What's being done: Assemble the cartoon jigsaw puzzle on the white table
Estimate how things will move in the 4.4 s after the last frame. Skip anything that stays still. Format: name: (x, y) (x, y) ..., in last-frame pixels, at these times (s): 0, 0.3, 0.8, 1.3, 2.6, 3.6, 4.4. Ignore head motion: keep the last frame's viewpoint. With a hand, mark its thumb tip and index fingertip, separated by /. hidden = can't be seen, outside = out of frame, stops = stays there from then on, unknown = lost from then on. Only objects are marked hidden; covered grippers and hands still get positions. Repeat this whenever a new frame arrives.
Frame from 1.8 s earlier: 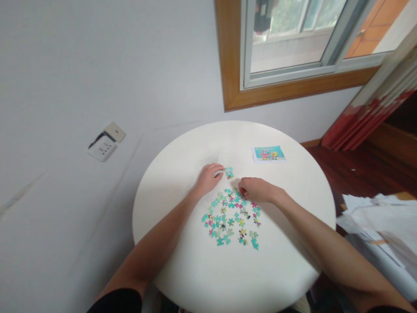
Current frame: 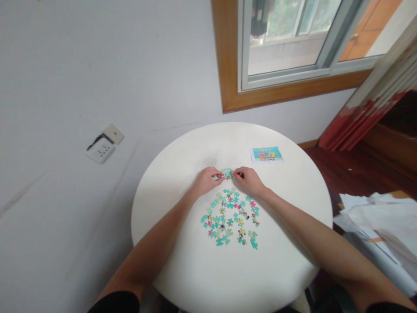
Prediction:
right hand: (236, 176)/(233, 177) (235, 178)/(229, 177) (235, 178)/(229, 177) (235, 178)/(229, 178) (235, 177)/(229, 177) (207, 226)/(210, 225) (210, 222)/(204, 224)

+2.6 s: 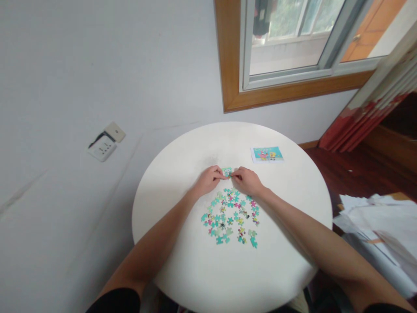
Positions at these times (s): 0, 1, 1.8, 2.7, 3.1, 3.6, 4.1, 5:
pink and teal puzzle piece: (208, 223) (207, 222) (206, 219) (229, 174) (226, 174) (222, 175) stops
left hand: (219, 178)/(229, 179) (217, 172)/(225, 171) (218, 172)/(225, 171) (228, 177)/(229, 175) (224, 176)/(225, 174) (222, 175)/(222, 172) (219, 177)/(219, 174) (220, 179)/(221, 176)
right hand: (235, 177)/(229, 177) (207, 225)/(210, 223) (210, 221)/(204, 222) (229, 175)/(231, 174) (230, 173)/(230, 173) (235, 170)/(233, 172) stops

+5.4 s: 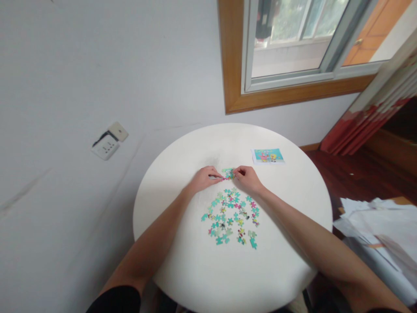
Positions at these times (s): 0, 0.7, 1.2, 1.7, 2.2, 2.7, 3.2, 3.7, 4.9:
teal puzzle piece: (255, 211) (255, 211) (255, 211) (255, 211) (255, 211) (255, 212) (252, 211) (234, 169) (228, 174)
right hand: (235, 173)/(233, 174) (236, 174)/(233, 175) (235, 174)/(233, 176) (235, 175)/(233, 178) (241, 185)/(238, 188) (259, 215)/(254, 218) (254, 213)/(252, 217) (235, 169)/(232, 171) (224, 173)/(221, 173)

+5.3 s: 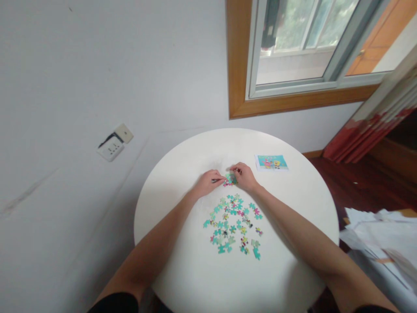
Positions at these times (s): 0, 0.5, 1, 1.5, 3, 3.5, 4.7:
left hand: (225, 181)/(227, 181) (220, 179)/(229, 179) (221, 178)/(227, 177) (234, 199)/(235, 199) (234, 207)/(236, 207) (234, 200)/(233, 201) (235, 206)/(236, 205)

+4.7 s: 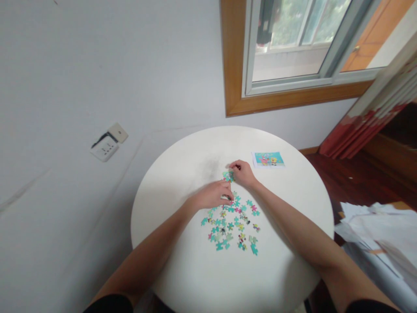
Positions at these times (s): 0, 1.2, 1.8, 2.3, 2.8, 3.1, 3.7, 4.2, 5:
teal puzzle piece with pink tip: (232, 203) (232, 203) (233, 204) (232, 203) (232, 205) (231, 204) (225, 186) (218, 180) (220, 182)
left hand: (233, 203)/(233, 203) (233, 206)/(233, 206) (231, 206)/(233, 205) (233, 205)/(233, 206) (232, 208)/(232, 206) (230, 208)/(231, 206) (226, 190)/(226, 191) (218, 179)/(218, 180) (218, 179)/(219, 181)

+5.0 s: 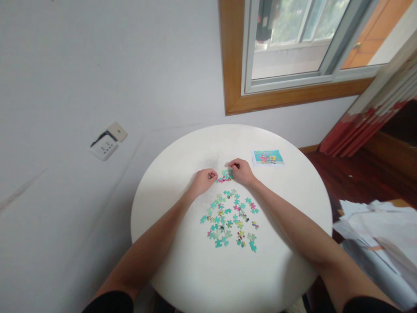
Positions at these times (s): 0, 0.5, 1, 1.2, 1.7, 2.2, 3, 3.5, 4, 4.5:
light green puzzle piece: (221, 206) (221, 206) (221, 206) (221, 206) (221, 206) (220, 204) (218, 179) (223, 198) hidden hidden
left hand: (217, 178)/(218, 179) (222, 182)/(221, 178) (221, 180)/(221, 178) (221, 180)/(221, 178) (224, 204)/(225, 203) (219, 210)/(221, 209) (221, 182)/(221, 180) (224, 200)/(227, 199) (235, 209)/(237, 207) (236, 212)/(237, 212)

